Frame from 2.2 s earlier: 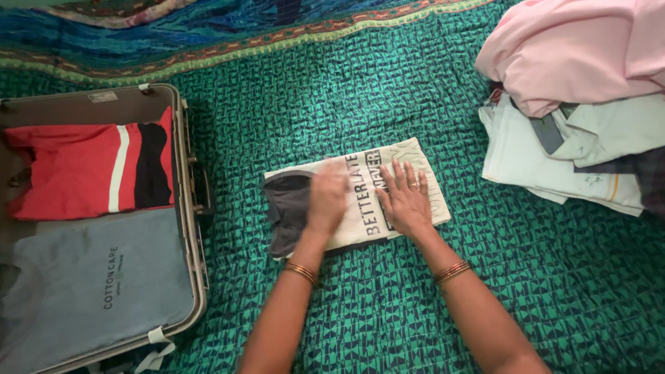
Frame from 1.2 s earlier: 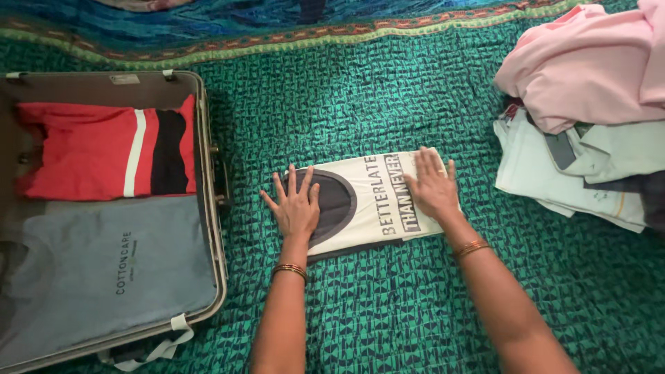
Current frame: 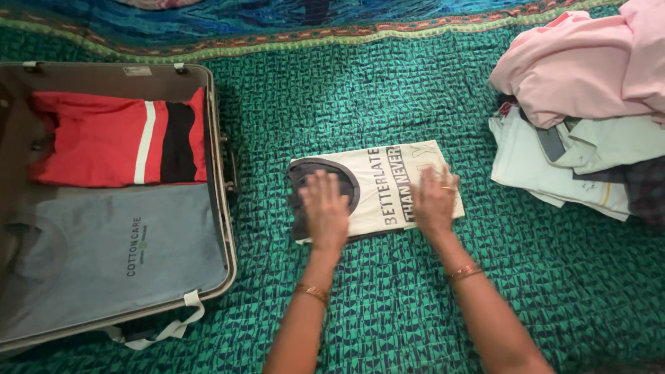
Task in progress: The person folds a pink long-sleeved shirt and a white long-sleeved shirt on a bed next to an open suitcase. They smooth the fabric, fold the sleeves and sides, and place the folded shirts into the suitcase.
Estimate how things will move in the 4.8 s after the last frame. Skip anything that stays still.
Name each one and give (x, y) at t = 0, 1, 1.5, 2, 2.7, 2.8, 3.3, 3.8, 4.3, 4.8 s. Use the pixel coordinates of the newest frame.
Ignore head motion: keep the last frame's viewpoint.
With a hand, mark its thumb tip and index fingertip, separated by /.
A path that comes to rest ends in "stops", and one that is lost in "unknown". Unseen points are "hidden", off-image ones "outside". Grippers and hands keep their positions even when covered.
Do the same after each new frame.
cream T-shirt with black lettering: (374, 191) (374, 191) (370, 193) (206, 186) (111, 250) stops
pink polo shirt: (582, 66) (582, 66) (582, 66) (582, 66) (582, 66) (582, 66) (582, 66) (542, 67) (378, 163) (397, 166)
left hand: (345, 193)/(331, 174) (358, 206)/(331, 181) (334, 201)/(324, 174) (111, 193)/(90, 156) (274, 223)/(252, 186) (322, 221)/(313, 190) (360, 209)/(349, 192) (357, 205)/(348, 191) (309, 191)/(321, 182) (350, 214)/(359, 217)
right hand: (409, 182)/(423, 164) (412, 179)/(435, 163) (410, 190)/(422, 185) (265, 178)/(263, 148) (282, 226)/(272, 204) (327, 223)/(324, 200) (495, 143)/(524, 128) (528, 77)/(558, 61) (364, 209)/(369, 192) (384, 191)/(435, 168)

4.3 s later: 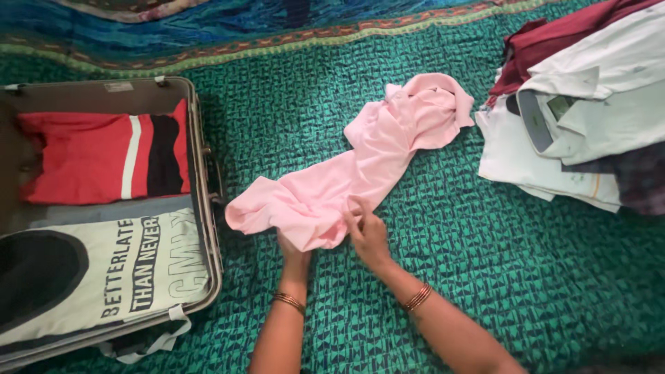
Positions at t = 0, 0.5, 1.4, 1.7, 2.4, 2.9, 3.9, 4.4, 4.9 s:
pink polo shirt: (359, 166) (382, 167) (362, 235) (368, 190) (373, 184) (394, 198) (358, 219) (369, 212) (365, 13)
left hand: (291, 198)/(304, 189) (332, 219)/(342, 221) (316, 194)/(322, 180) (228, 193)/(236, 172) (334, 174)/(328, 165) (321, 204)/(321, 194) (272, 203)/(259, 197) (275, 217)/(258, 204) outside
right hand: (346, 213)/(351, 196) (366, 194)/(415, 168) (365, 204)/(373, 173) (415, 176)/(429, 153) (408, 178)/(408, 171) (382, 192)/(385, 183) (446, 151)/(441, 151) (485, 150)/(475, 149) outside

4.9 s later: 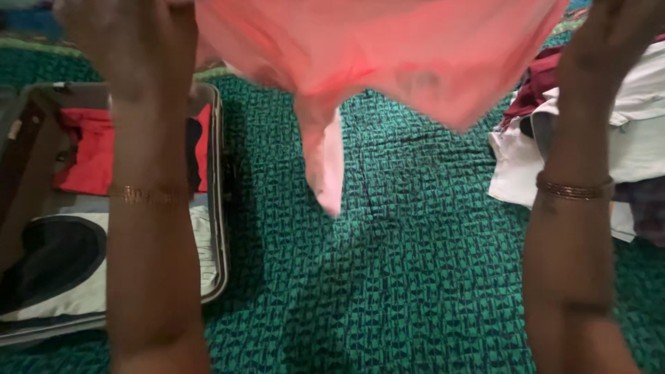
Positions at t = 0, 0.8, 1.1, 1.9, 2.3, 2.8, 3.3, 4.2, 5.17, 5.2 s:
pink polo shirt: (369, 52) (392, 197) (392, 195) (390, 204) (386, 210) (388, 210) (386, 209) (393, 208) (399, 210) (399, 210)
left hand: outside (267, 238)/(261, 213) (260, 225)/(238, 206) (241, 208)/(247, 201) (257, 212)/(242, 191) (250, 225)/(227, 199) (277, 226)/(279, 211) (285, 221)/(278, 204) (288, 224)/(287, 202) (288, 223)/(287, 202)
right hand: outside (402, 198)/(408, 191) (336, 231)/(348, 204) (280, 226)/(267, 201) (306, 219)/(295, 220) (301, 224)/(303, 207) (297, 208)/(291, 201) (295, 221)/(287, 213) (402, 168)/(420, 147) (420, 160)/(445, 141)

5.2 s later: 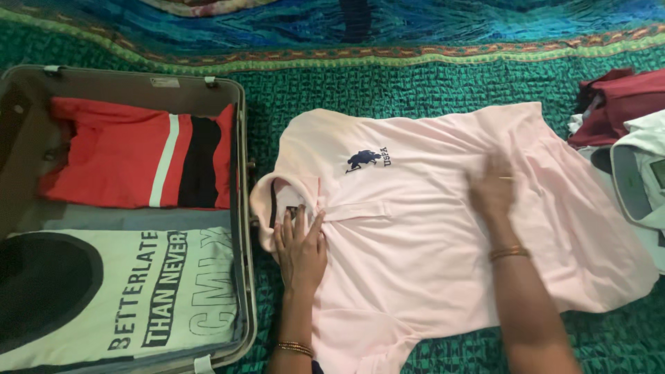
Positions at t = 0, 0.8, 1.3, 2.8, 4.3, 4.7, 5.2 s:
pink polo shirt: (436, 223) (431, 209) (459, 218) (437, 225) (458, 262) (457, 284) (455, 290)
left hand: (322, 236)/(321, 211) (396, 283)/(381, 261) (418, 332)/(412, 303) (331, 212)/(303, 200) (304, 292)/(287, 286) (328, 356)/(285, 321) (281, 355)/(266, 352)
right hand: (462, 170)/(489, 150) (615, 249)/(653, 230) (642, 245)/(658, 234) (545, 169)/(535, 172) outside (644, 278)/(658, 278) (648, 275)/(663, 281)

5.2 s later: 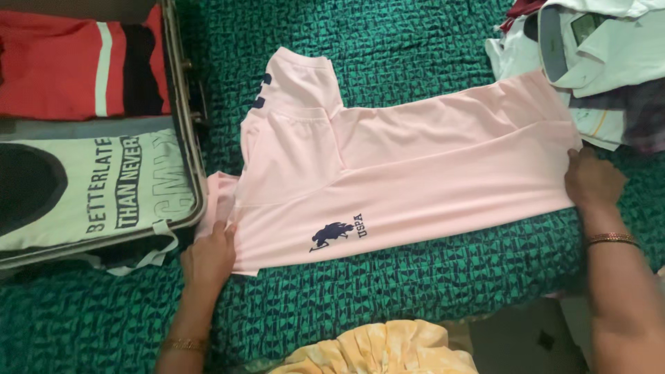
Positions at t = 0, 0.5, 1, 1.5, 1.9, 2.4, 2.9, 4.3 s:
pink polo shirt: (395, 177) (394, 162) (394, 171) (398, 176) (401, 173) (408, 183) (408, 180) (398, 195)
left hand: (232, 229)/(221, 229) (257, 204)/(234, 211) (264, 211)/(241, 215) (261, 198)/(235, 193) (245, 208)/(245, 209) (245, 263)/(224, 253) (270, 194)/(308, 208) (246, 143)/(259, 131)
right hand: (569, 156)/(583, 161) (347, 224)/(345, 191) (553, 159)/(566, 143) (547, 160)/(551, 143) (590, 151)/(585, 155) (578, 188)/(612, 179) (314, 161)/(321, 158) (548, 121)/(552, 126)

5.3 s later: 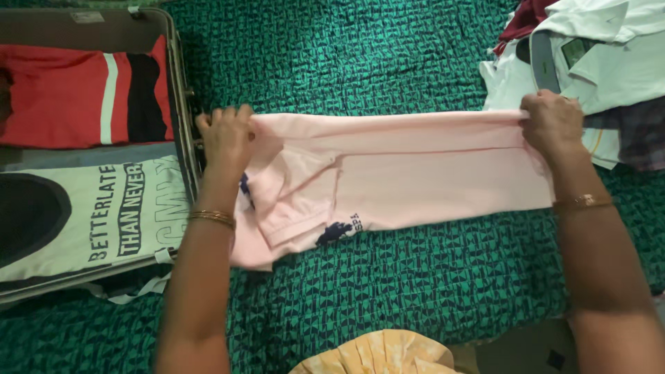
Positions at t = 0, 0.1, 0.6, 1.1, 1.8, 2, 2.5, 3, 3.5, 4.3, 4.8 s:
pink polo shirt: (390, 175) (392, 177) (385, 182) (326, 188) (366, 196) (360, 199) (364, 195) (363, 198) (363, 198) (363, 195) (357, 193)
left hand: (249, 134)/(247, 122) (264, 127)/(269, 101) (341, 192)/(322, 162) (254, 184)/(268, 166) (320, 181)/(306, 157) (299, 174)/(274, 151) (314, 177)/(302, 134) (372, 182)/(368, 163) (325, 172)/(309, 147) (324, 174)/(320, 167) (347, 163)/(332, 148)
right hand: (521, 122)/(525, 116) (510, 129)/(518, 103) (507, 155)/(526, 148) (392, 126)/(395, 114) (426, 153)/(431, 124) (394, 165)/(406, 137) (393, 165)/(403, 140) (375, 179)/(378, 151) (403, 154)/(425, 132) (348, 222)/(355, 166) (378, 180)/(383, 163)

